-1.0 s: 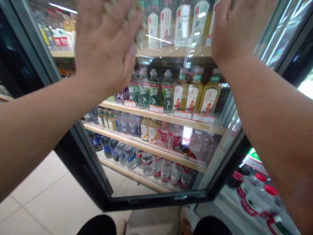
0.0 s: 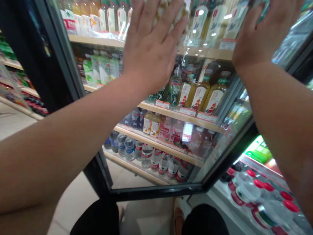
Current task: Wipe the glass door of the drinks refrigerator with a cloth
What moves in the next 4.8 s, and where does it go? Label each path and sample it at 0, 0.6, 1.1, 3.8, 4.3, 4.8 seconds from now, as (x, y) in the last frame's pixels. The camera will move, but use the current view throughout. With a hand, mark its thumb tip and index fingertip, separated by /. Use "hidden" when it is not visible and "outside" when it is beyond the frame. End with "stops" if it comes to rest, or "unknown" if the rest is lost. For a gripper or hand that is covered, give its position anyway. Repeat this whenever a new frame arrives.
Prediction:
small pale patterned cloth: (169, 14) (190, 58) (157, 32) hidden hidden hidden
left hand: (179, 59)/(191, 31) (191, 82)/(205, 71) (166, 72)/(178, 49) unknown
right hand: outside (256, 8)/outside (251, 23)/outside unknown

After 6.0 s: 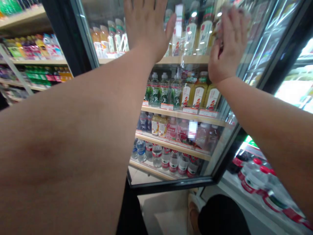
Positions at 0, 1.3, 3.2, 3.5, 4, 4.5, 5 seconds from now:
small pale patterned cloth: (234, 23) (210, 9) (204, 1) (202, 11) (199, 27) (216, 21) (186, 36)
left hand: (169, 24)/outside (179, 16)/outside (177, 13)/outside (178, 12)/outside unknown
right hand: (217, 43)/(222, 15) (203, 32)/(198, 0) (203, 19)/outside (210, 20)/(205, 15) (197, 38)/(195, 13) (201, 47)/(199, 11) (183, 66)/(170, 43)

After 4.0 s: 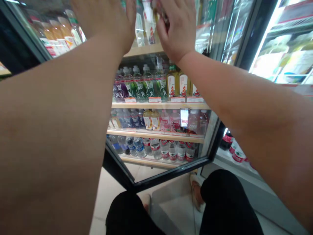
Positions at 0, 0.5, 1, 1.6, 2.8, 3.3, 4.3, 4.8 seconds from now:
small pale patterned cloth: (164, 8) outside (150, 20) outside (156, 10) (174, 26) outside (165, 7)
right hand: (164, 21)/outside (170, 32)/outside (155, 55)/(134, 31) (169, 21)/outside (157, 45)/(142, 16) (163, 55)/(153, 29) (168, 21)/outside (163, 43)/(146, 12)

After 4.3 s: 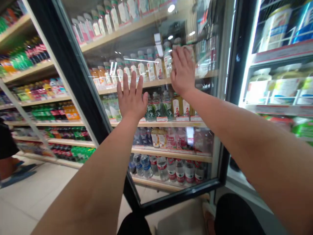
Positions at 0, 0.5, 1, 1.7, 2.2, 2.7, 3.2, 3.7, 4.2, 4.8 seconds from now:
small pale patterned cloth: (183, 55) (171, 65) (172, 63) (174, 52) (169, 54) (174, 72) (183, 77) (172, 64) (176, 49) (162, 77)
left hand: (149, 95)/(144, 76) (149, 88)/(142, 72) (148, 67)/(143, 41) (148, 62)/(142, 42) (148, 62)/(142, 43) (147, 63)/(141, 44) (147, 62)/(141, 42) (147, 63)/(141, 40) (147, 63)/(141, 41) (144, 64)/(141, 41)
right hand: (173, 71)/(167, 53) (170, 83)/(159, 69) (171, 84)/(160, 68) (169, 65)/(161, 44) (168, 74)/(160, 56) (177, 87)/(167, 75) (185, 94)/(176, 84) (175, 82)/(164, 69) (173, 68)/(166, 48) (166, 95)/(155, 88)

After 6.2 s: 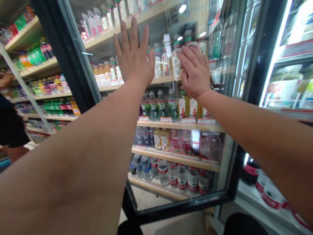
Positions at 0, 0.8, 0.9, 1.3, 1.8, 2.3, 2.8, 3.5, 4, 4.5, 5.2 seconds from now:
small pale patterned cloth: (191, 52) (179, 62) (191, 53) (189, 53) (206, 50) (175, 67) (195, 57) (214, 55) (200, 74) (185, 50) (185, 55)
left hand: (155, 53)/(149, 25) (161, 48)/(151, 24) (160, 48)/(151, 26) (157, 54)/(151, 32) (159, 58)/(149, 35) (160, 59)/(152, 34) (161, 59)/(149, 36) (155, 61)/(149, 36) (154, 62)/(149, 36) (152, 65)/(148, 37) (153, 63)/(148, 36)
right hand: (182, 71)/(176, 54) (177, 83)/(165, 68) (184, 73)/(179, 53) (183, 74)/(177, 52) (193, 66)/(200, 39) (173, 90)/(161, 74) (186, 78)/(180, 58) (206, 72)/(202, 51) (191, 92)/(184, 75) (179, 71)/(169, 54) (179, 79)/(169, 60)

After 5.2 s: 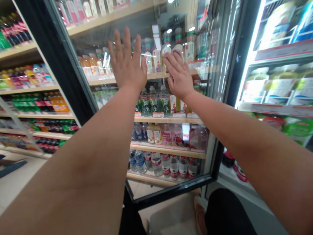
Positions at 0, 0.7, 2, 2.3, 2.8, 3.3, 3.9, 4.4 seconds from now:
small pale patterned cloth: (175, 55) (170, 84) (166, 51) (162, 82) (175, 58) (162, 59) (170, 77) (166, 81)
right hand: (170, 77)/(160, 58) (170, 101)/(157, 89) (165, 73)/(151, 56) (165, 96)/(148, 87) (173, 78)/(161, 61) (164, 82)/(148, 68) (172, 92)/(157, 79) (168, 92)/(153, 82)

